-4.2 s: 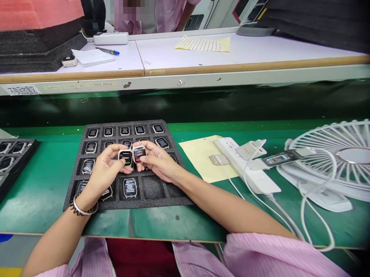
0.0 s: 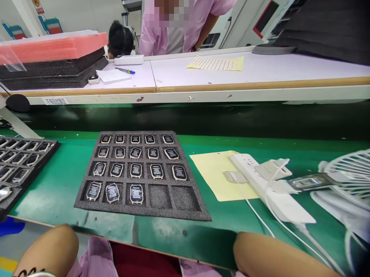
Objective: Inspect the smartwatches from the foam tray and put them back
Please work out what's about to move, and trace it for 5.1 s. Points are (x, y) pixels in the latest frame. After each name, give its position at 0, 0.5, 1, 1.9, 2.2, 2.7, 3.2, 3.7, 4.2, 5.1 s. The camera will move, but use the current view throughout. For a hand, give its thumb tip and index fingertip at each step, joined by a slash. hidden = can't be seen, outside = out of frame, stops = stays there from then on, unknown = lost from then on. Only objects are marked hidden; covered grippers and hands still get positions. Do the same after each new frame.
silver smartwatch body: hidden hidden (108, 151) (130, 162) (132, 164) (132, 164) (133, 165) (130, 160) (131, 148) hidden
silver smartwatch body: hidden hidden (216, 150) (144, 161) (145, 162) (145, 162) (146, 163) (145, 160) (148, 148) hidden

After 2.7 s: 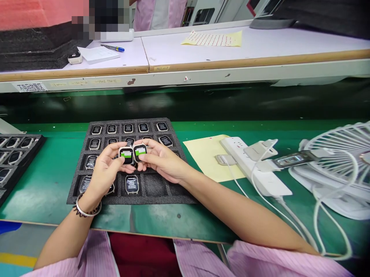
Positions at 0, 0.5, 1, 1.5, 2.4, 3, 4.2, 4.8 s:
silver smartwatch body: (126, 155) (127, 156) (124, 152) (123, 141) hidden hidden (137, 145) (136, 146)
silver smartwatch body: (140, 152) (141, 153) (140, 151) (146, 142) hidden hidden (161, 145) (155, 145)
left hand: (127, 157)/(125, 144) (126, 159)/(126, 146) (126, 158)/(123, 139) (125, 145)/(122, 124) unknown
right hand: (137, 159)/(135, 146) (139, 161)/(136, 146) (141, 159)/(136, 142) (144, 127)/(137, 127) unknown

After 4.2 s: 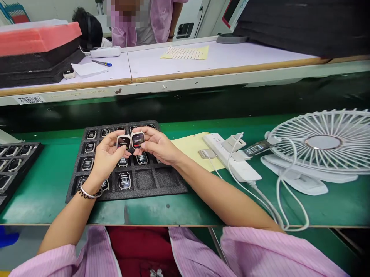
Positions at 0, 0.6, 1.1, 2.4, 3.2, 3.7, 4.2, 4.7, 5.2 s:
silver smartwatch body: (123, 142) (122, 146) (140, 164) (150, 181) (114, 183) stops
silver smartwatch body: (138, 140) (136, 143) (156, 165) (168, 177) (137, 177) stops
20-slot foam watch tray: (124, 160) (124, 160) (124, 160) (124, 160) (128, 167) (115, 165) (108, 164) stops
left hand: (129, 147)/(123, 133) (125, 149)/(122, 136) (140, 161)/(141, 154) (152, 188)/(152, 169) (64, 182)/(64, 176) (42, 177)/(58, 178) (41, 179)/(49, 179) stops
right hand: (139, 147)/(134, 132) (136, 150)/(131, 136) (155, 168)/(150, 156) (170, 182)/(162, 169) unknown

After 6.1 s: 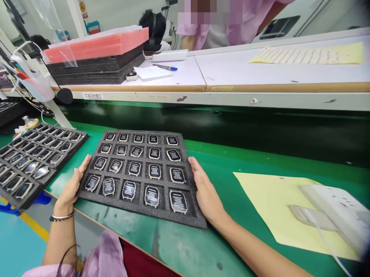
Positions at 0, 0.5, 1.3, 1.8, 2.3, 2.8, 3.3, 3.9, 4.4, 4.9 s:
foam tray of dark-screen watches: (36, 158) (36, 158) (36, 158) (36, 158) (36, 158) (33, 157) (39, 160) (49, 165) (49, 163) (53, 166)
left hand: (78, 166)/(90, 156) (86, 165)/(93, 159) (107, 191)/(112, 180) (65, 171)/(65, 169) (13, 205)/(1, 205) outside/(7, 179) unknown
right hand: (196, 169)/(189, 156) (194, 169)/(187, 156) (191, 170)/(186, 157) (191, 170)/(187, 158) (190, 170)/(187, 158) (188, 168)/(186, 159) (189, 169)/(186, 159) (184, 178)/(188, 153) (185, 167)/(191, 155) (182, 169)/(177, 170)

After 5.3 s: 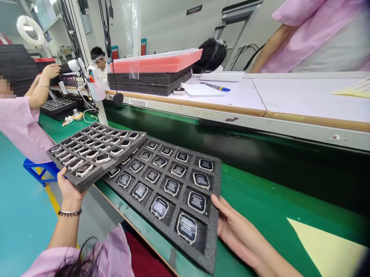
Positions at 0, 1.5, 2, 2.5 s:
20-slot foam watch tray: (161, 185) hidden hidden (125, 148)
foam tray of dark-screen watches: (95, 152) (93, 155) (92, 156) (74, 170)
left hand: (67, 166)/(73, 157) (72, 169)/(75, 167) (60, 175)/(69, 170) (53, 179)/(64, 168)

